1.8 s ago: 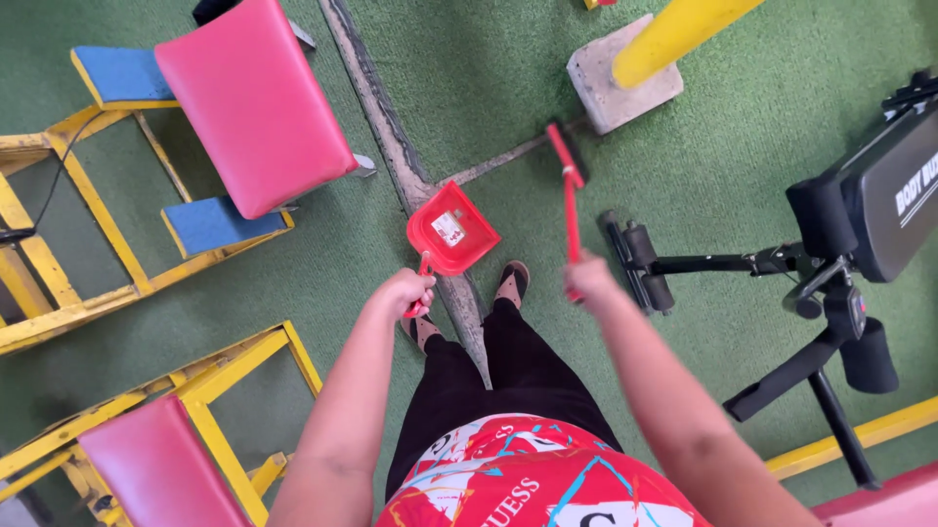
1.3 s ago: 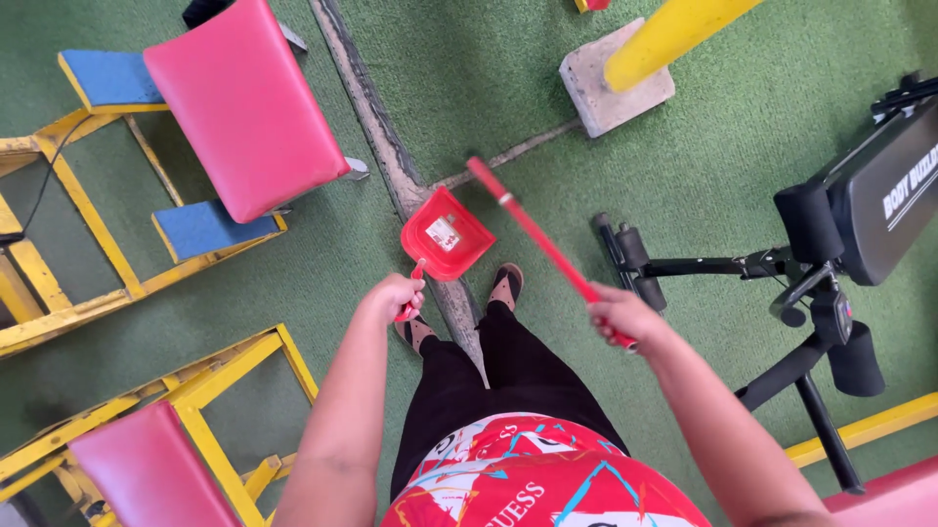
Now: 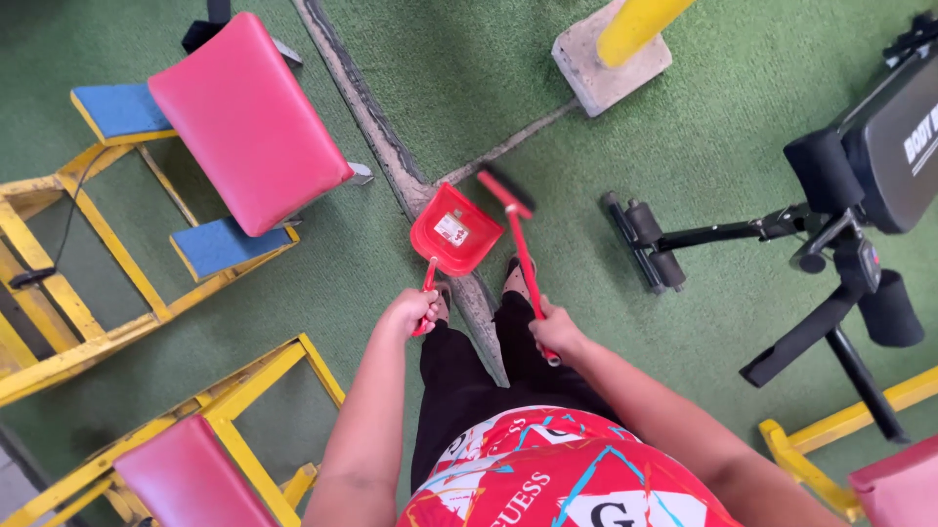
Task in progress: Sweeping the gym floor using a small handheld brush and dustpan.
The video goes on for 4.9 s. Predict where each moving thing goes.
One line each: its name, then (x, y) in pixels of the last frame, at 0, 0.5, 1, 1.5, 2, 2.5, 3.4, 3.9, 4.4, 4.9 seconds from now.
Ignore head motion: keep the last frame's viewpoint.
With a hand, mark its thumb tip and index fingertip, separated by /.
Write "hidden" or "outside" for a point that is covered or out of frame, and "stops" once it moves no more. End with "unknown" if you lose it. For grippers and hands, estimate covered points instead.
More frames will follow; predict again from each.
red long-handled dustpan: (453, 236) (438, 256) (421, 272) (424, 280) (452, 295) (541, 316) (550, 325) (552, 331) (587, 287) (610, 235)
red broom with black bristles: (523, 256) (586, 233) (455, 316) (531, 284) (480, 373) (660, 456) (659, 464) (544, 407) (637, 439) (649, 391)
left hand: (436, 292)/(438, 302) (386, 305)/(382, 314) (390, 296)/(385, 308) (380, 307)/(369, 321) (383, 326)/(378, 327) (474, 327)/(468, 327) (498, 336)/(489, 339) (512, 343)/(500, 346) (525, 269)/(515, 272) (567, 227)/(554, 225)
right hand: (538, 325)/(544, 294) (584, 298)/(588, 275) (452, 380)/(465, 351) (493, 334)/(523, 315) (470, 461)/(489, 424) (633, 482)/(637, 485) (608, 490)/(614, 481) (520, 464)/(535, 440) (604, 488)/(611, 472) (606, 394)/(610, 398)

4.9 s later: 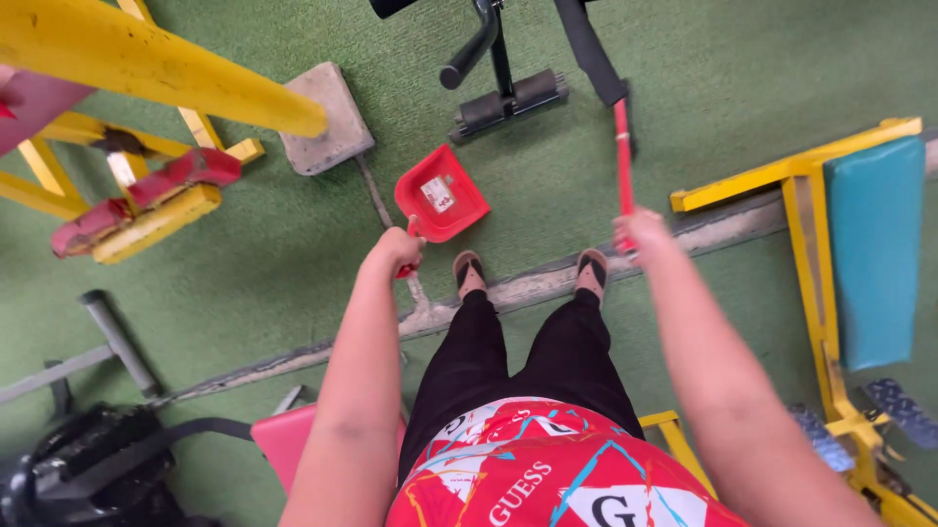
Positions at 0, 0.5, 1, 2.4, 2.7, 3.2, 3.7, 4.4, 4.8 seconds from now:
red long-handled dustpan: (440, 198) (432, 186) (431, 190) (412, 199) (398, 206) (396, 204) (406, 208) (429, 232) (477, 268)
red broom with black bristles: (624, 173) (528, 232) (515, 226) (581, 222) (607, 205) (468, 265) (495, 251) (617, 300) (643, 305)
left hand: (424, 241)/(419, 254) (408, 224)/(401, 237) (401, 231)/(396, 243) (350, 244)/(348, 252) (351, 241)/(343, 254) (353, 234)/(345, 244) (351, 250)/(342, 260) (368, 285)/(362, 289) (407, 308)/(403, 309)
right hand: (616, 221)/(622, 217) (566, 303)/(565, 272) (494, 292)/(502, 270) (602, 291)/(605, 268) (575, 252)/(584, 248) (508, 335)/(509, 304) (468, 313)/(485, 283) (613, 370)/(630, 340) (621, 358)/(629, 342)

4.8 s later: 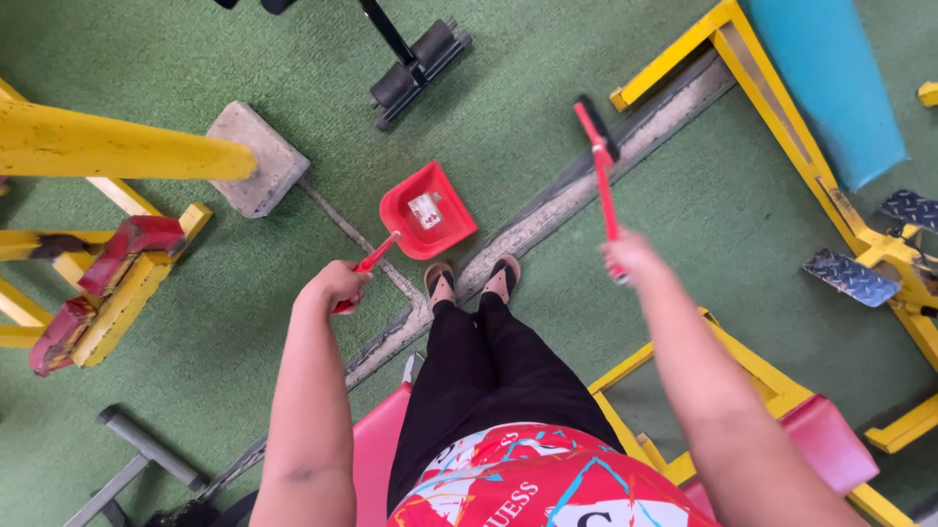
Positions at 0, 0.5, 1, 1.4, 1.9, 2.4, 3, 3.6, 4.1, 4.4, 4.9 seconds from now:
red long-handled dustpan: (425, 214) (435, 220) (427, 223) (420, 223) (415, 224) (421, 221) (479, 204) (723, 157) (762, 155) (772, 141) (771, 143)
red broom with black bristles: (605, 187) (529, 274) (509, 262) (526, 266) (461, 283) (549, 216) (535, 279) (781, 268) (817, 287) (771, 231) (850, 287)
left hand: (371, 278)/(368, 282) (405, 271)/(398, 283) (396, 276)/(392, 283) (394, 275)/(394, 277) (405, 269)/(394, 285) (406, 270)/(401, 277) (429, 262)/(422, 268) (655, 192)/(648, 195) (727, 177)/(723, 173) (737, 168)/(739, 172) (737, 172)/(729, 174)
right hand: (604, 249)/(608, 231) (580, 350)/(579, 316) (502, 335)/(517, 298) (552, 355)/(559, 318) (467, 349)/(485, 312) (543, 289)/(558, 263) (564, 370)/(569, 332) (761, 334)/(768, 321) (775, 306)/(780, 311) (746, 287)/(747, 278) (796, 303)/(802, 307)

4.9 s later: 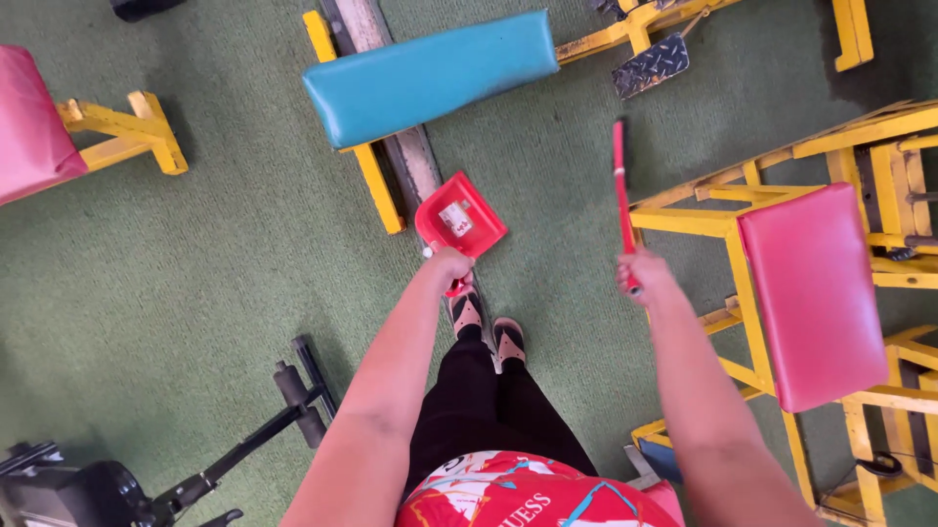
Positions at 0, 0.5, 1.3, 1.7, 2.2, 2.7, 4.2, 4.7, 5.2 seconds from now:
red long-handled dustpan: (459, 221) (455, 219) (454, 210) (461, 157) (460, 125) (460, 116) (423, 103) stops
red broom with black bristles: (623, 202) (550, 273) (528, 255) (601, 163) (560, 135) (605, 128) (537, 149) (487, 165) (583, 116)
left hand: (473, 259)/(472, 268) (469, 256)/(466, 267) (443, 257)/(442, 267) (442, 209)/(438, 219) (457, 146)/(455, 162) (444, 154)/(445, 165) (426, 148)/(428, 151) (430, 143)/(433, 148) (429, 155)/(428, 156)
right hand: (616, 260)/(623, 253) (598, 349)/(598, 313) (568, 334)/(571, 301) (627, 228)/(633, 205) (562, 202)/(564, 183) (648, 181)/(646, 165) (587, 219)/(585, 193) (508, 230)/(515, 203) (576, 177)/(585, 170)

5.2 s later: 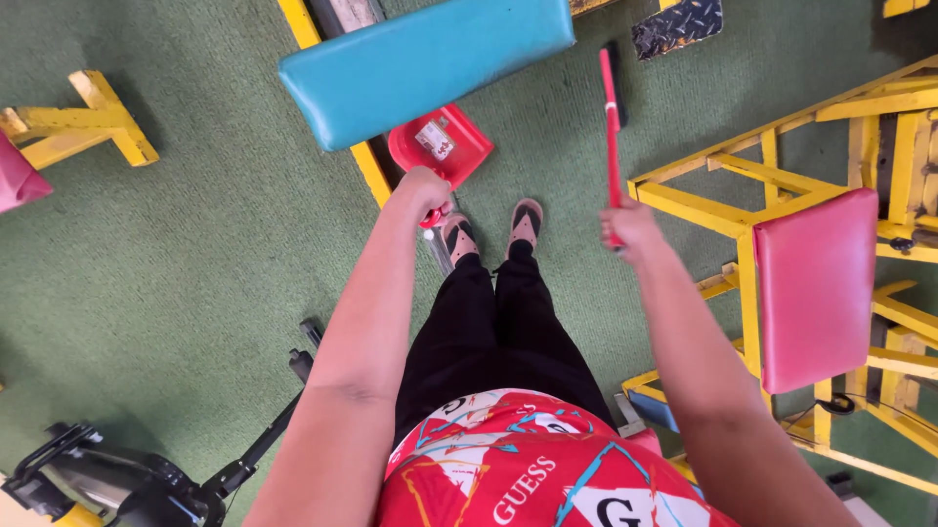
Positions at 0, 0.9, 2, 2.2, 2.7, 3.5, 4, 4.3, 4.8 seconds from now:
red long-handled dustpan: (437, 146) (553, 128) (657, 99) (672, 92) (669, 97) (654, 106) (635, 111) (591, 144) (464, 241)
red broom with black bristles: (613, 146) (670, 212) (830, 162) (784, 140) (749, 189) (742, 196) (688, 182) (656, 207) (559, 292)
left hand: (443, 200)/(443, 205) (524, 186)/(517, 197) (631, 152)/(618, 162) (641, 147)/(625, 155) (637, 149)/(630, 157) (626, 163)/(614, 173) (612, 183)/(613, 186) (574, 214)/(567, 226) (473, 351)/(469, 361)
right hand: (601, 217)/(610, 205) (696, 288)/(695, 262) (821, 224)/(815, 218) (761, 208)/(759, 193) (790, 283)/(776, 258) (784, 284)/(768, 257) (675, 257)/(670, 236) (681, 282)/(677, 247) (630, 342)/(605, 309)

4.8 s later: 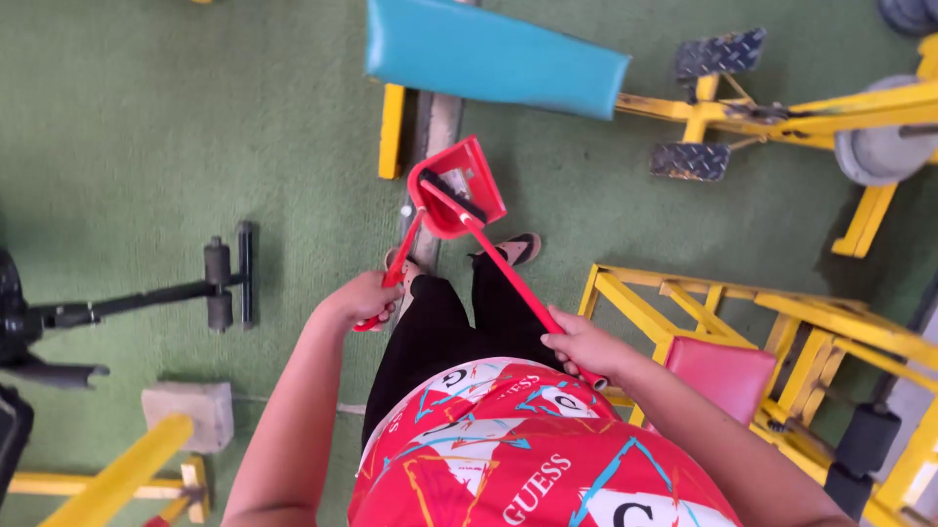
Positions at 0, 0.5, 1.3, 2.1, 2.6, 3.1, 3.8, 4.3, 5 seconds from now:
red long-handled dustpan: (451, 192) (271, 224) (216, 238) (231, 220) (225, 207) (190, 153) (131, 39) (102, 12) (109, 12)
red broom with black bristles: (507, 271) (361, 279) (262, 150) (269, 160) (287, 199) (240, 123) outside outside outside
left hand: (403, 291)/(394, 299) (273, 343)/(277, 348) (248, 297)/(249, 311) (261, 267)/(265, 281) (259, 261)/(262, 273) (209, 241)/(213, 249) (143, 115)/(146, 127) (113, 83)/(113, 95) (123, 91)/(121, 106)
right hand: (544, 339)/(536, 309) (403, 325)/(400, 287) (300, 159)/(310, 133) (337, 186)/(333, 154) (332, 237)/(324, 209) (319, 169)/(311, 129) outside (248, 63)/(250, 27) (241, 39)/(252, 10)

